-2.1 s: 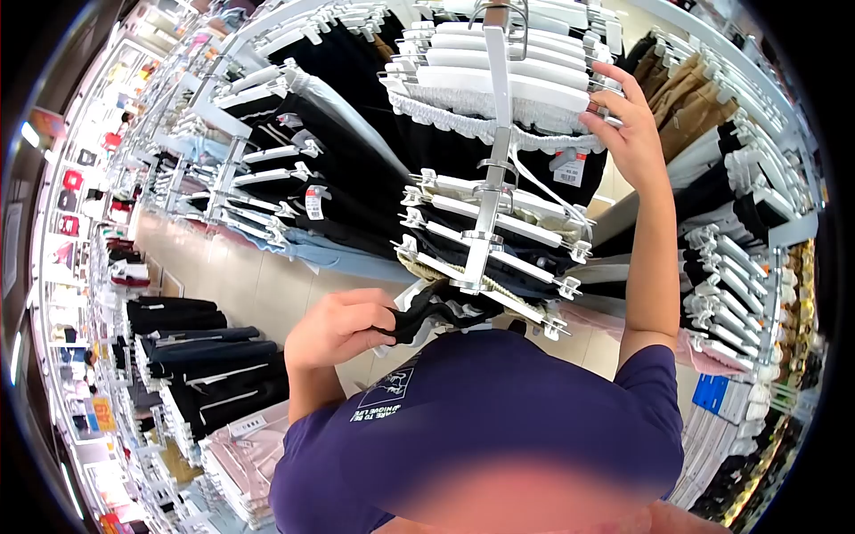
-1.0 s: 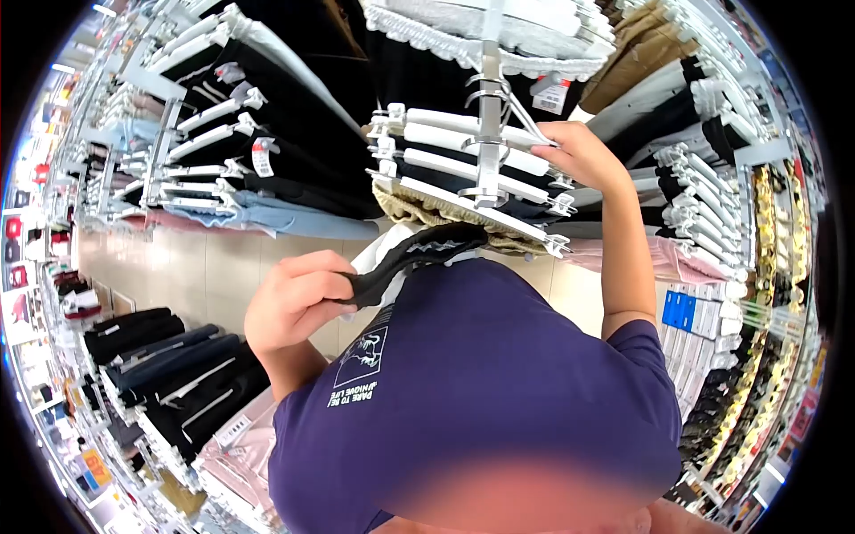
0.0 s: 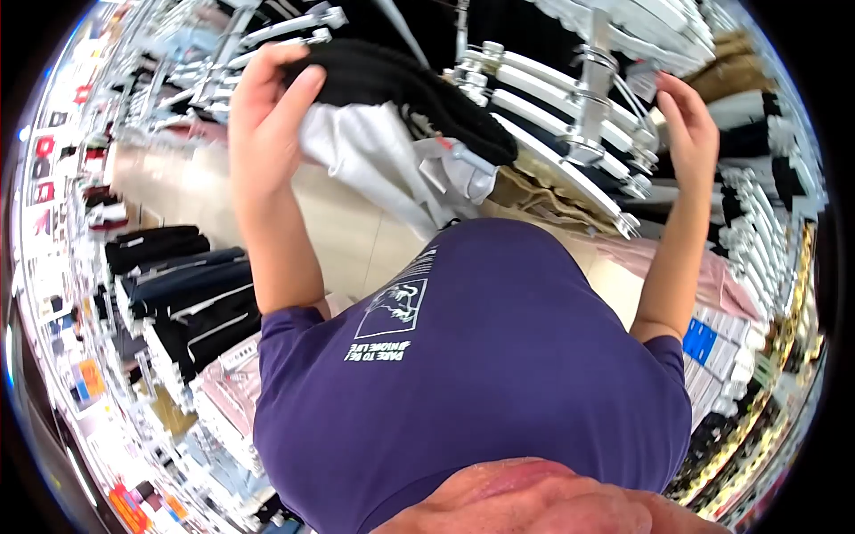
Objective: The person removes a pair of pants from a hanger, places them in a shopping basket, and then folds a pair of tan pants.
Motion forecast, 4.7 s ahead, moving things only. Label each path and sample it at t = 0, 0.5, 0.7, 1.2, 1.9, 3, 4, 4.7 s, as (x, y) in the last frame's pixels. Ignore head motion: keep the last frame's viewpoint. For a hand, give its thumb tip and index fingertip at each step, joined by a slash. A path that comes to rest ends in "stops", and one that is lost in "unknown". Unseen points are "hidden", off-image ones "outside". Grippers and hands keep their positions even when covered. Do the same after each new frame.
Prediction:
black and light grey pants bundle: (394, 123) (388, 109) (390, 109) (392, 117) (421, 201) (545, 191) (547, 186) (542, 193)
left hand: (314, 73)/(308, 55) (313, 60)/(314, 43) (315, 60)/(315, 41) (299, 60)/(309, 38) (264, 218)/(257, 178) (480, 186)/(423, 161) (543, 154)/(468, 118) (509, 195)/(446, 176)
right hand: (663, 95)/(662, 77) (666, 159)/(659, 111) (570, 317)/(524, 249) (464, 190)/(463, 166) (568, 291)/(543, 249) (689, 90)/(700, 79) (690, 113)/(697, 81) (675, 88)/(680, 65)

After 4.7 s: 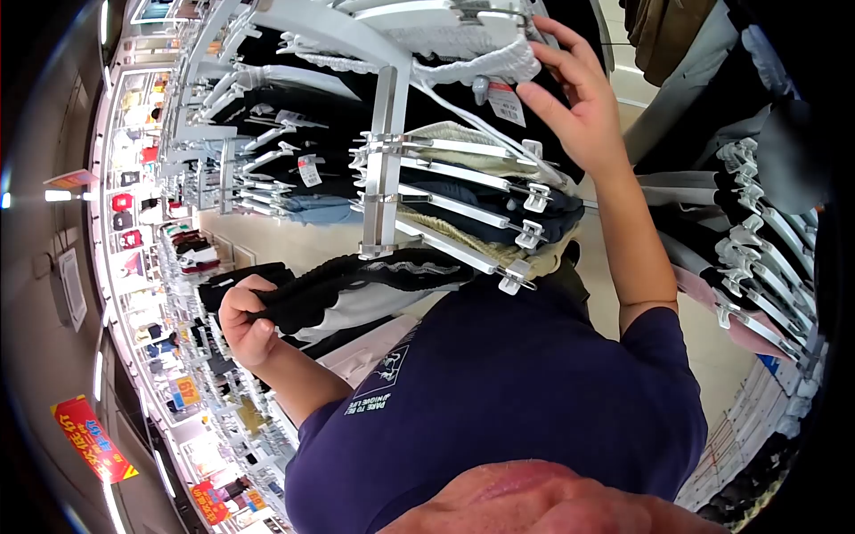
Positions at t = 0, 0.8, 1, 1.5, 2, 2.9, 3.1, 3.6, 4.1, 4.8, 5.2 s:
black and light grey pants bundle: (354, 291) (325, 334) (312, 350) (305, 369) (313, 370) (343, 364) (343, 368) (348, 367) (339, 376) (315, 381) (313, 376)
left hand: (265, 326)/(260, 313) (268, 365)/(265, 354) (270, 371)/(268, 362) (279, 386)/(277, 376) (280, 390)/(278, 379) (284, 400)/(279, 387) (285, 401)/(279, 389) (291, 399)/(284, 389) stops
right hand: (525, 88)/(522, 46) (495, 188)/(492, 164) (486, 193)/(483, 166) (456, 266)/(449, 240) (459, 226)/(445, 194) (493, 216)/(474, 186) (496, 139)/(486, 102) (467, 18)/outside outside outside outside

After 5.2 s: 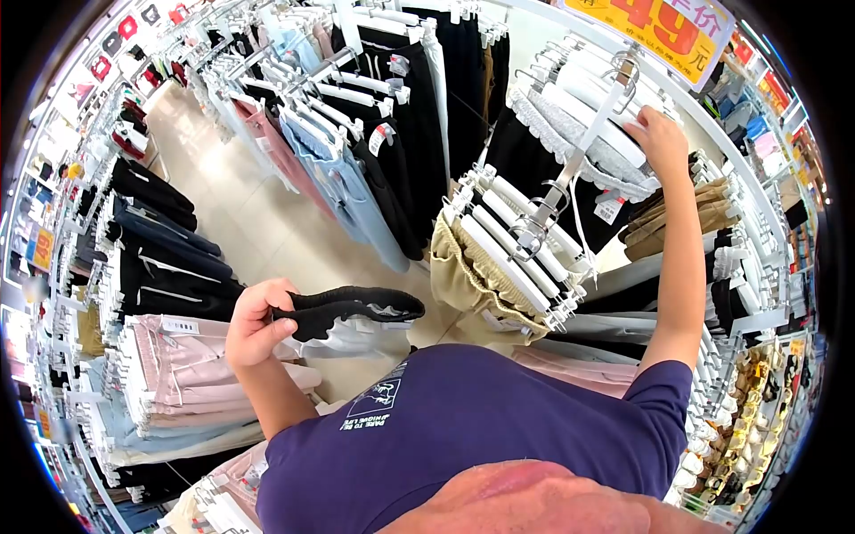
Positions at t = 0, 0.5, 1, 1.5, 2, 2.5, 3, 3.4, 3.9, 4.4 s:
black and light grey pants bundle: (350, 318) (371, 309) (388, 302) (415, 302) (454, 308) (488, 310) (490, 313) (492, 316) (469, 326) (413, 322)
left hand: (296, 327)/(285, 318) (301, 312)/(291, 303) (318, 310)/(304, 296) (340, 303)/(324, 285) (394, 305)/(376, 284) (444, 305)/(421, 285) (452, 312)/(423, 292) (450, 325)/(420, 307) (400, 339)/(378, 325) (336, 338)/(321, 328)
right hand: (630, 125)/(643, 124) (635, 150)/(643, 142) (633, 145)/(640, 137) (675, 168)/(682, 153) (654, 194)/(665, 177) (649, 200)/(661, 180) (644, 184)/(655, 167) (663, 171)/(662, 157) (639, 129)/(636, 113) (639, 112)/(644, 106)

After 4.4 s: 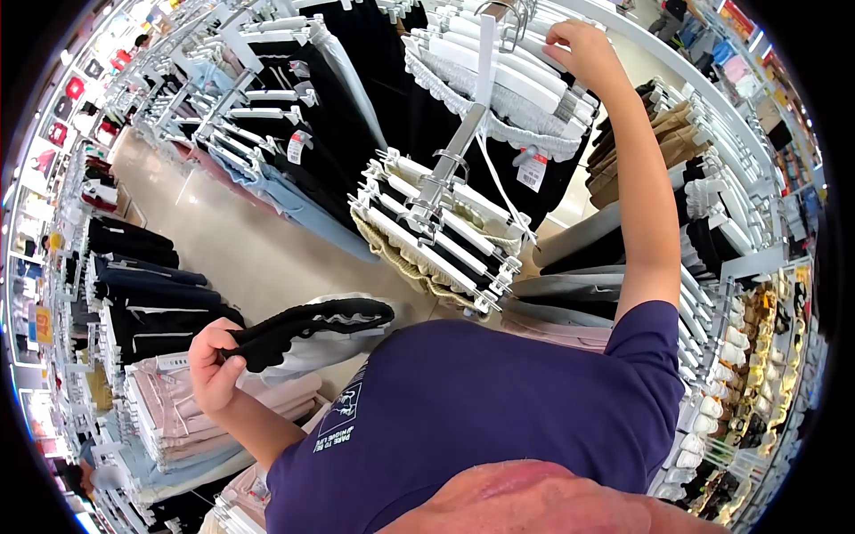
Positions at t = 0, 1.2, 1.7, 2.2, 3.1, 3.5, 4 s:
black and light grey pants bundle: (314, 334) (340, 317) (334, 324) (316, 329) (305, 337) (302, 328) (324, 361)
left hand: (241, 361)/(232, 354) (258, 347)/(243, 337) (248, 356)/(233, 344) (240, 359)/(226, 346) (221, 351)/(213, 336) (220, 341)/(211, 322) (252, 365)/(249, 348)
right hand: (546, 42)/(552, 35) (565, 87)/(539, 63) (556, 63)/(553, 61) (550, 71)/(566, 70) (529, 111)/(545, 104) (562, 108)/(561, 104) (664, 302)/(687, 283)

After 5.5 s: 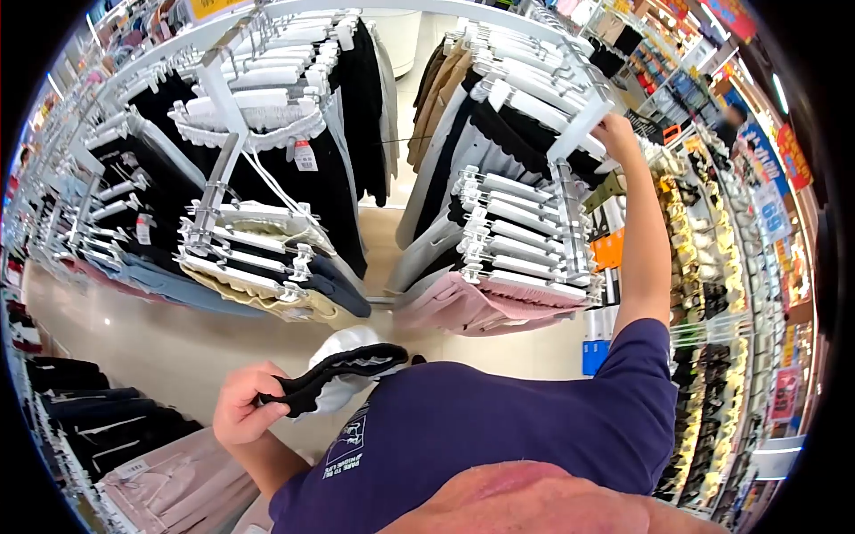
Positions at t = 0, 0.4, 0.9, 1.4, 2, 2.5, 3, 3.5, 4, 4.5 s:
black and light grey pants bundle: (341, 374) (306, 349) (373, 346) (510, 334) (548, 390) (568, 398) (608, 348) (610, 343) (615, 341) (612, 349)
left hand: (288, 410)/(280, 400) (268, 387)/(259, 376) (320, 383)/(310, 372) (504, 386)/(475, 381) (558, 453)/(534, 456) (585, 457)/(566, 463) (644, 387)/(634, 395) (644, 381)/(634, 390) (648, 381)/(640, 390) (643, 389)/(633, 400)
right hand: (587, 125)/(597, 124) (599, 136)/(595, 125) (599, 133)/(600, 114) (617, 127)/(613, 104) (587, 127)/(580, 120) (594, 116)/(590, 103) (605, 132)/(600, 125) (590, 128)/(592, 121) (589, 142)/(586, 130) (591, 137)/(595, 129)

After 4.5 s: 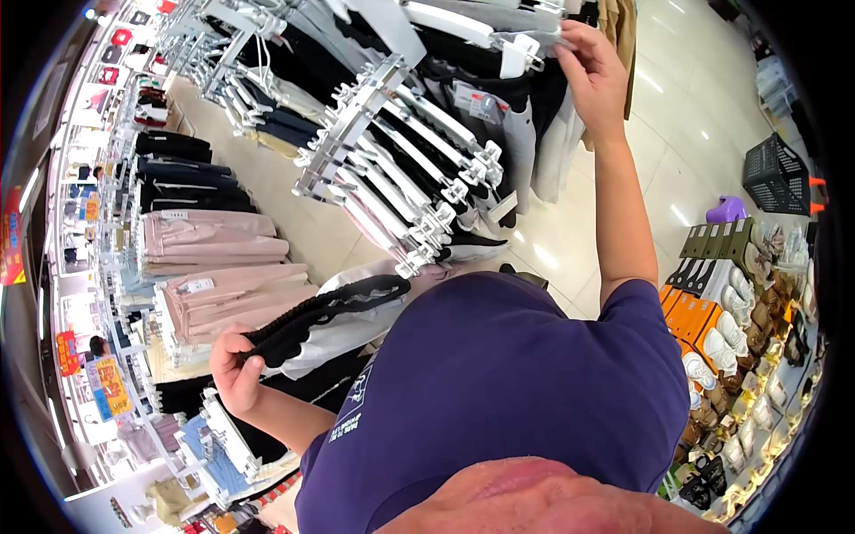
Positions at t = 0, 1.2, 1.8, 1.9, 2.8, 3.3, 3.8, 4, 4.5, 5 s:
black and light grey pants bundle: (327, 318) (285, 317) (258, 313) (255, 314) (249, 314) (249, 314) (266, 300) (280, 292) (277, 299) (227, 327)
white plastic clip hanger: hidden hidden (385, 155) (385, 155) (385, 155) (385, 155) (385, 155) (385, 155) (385, 153) (423, 175)
left hand: (260, 359)/(250, 353) (232, 346)/(229, 339) (206, 336)/(204, 329) (204, 337)/(202, 331) (203, 335)/(200, 326) (200, 333)/(199, 328) (203, 322)/(201, 315) (209, 315)/(207, 308) (229, 317)/(223, 311) (220, 322)/(215, 316)
right hand: (560, 47)/(562, 33) (530, 112)/(537, 111) (501, 128)/(497, 121) (503, 122)/(498, 115) (490, 150)/(503, 145) (464, 181)/(463, 168) (473, 142)/(475, 139) (459, 158)/(465, 147) (421, 178)/(423, 168) (494, 250)/(505, 237)

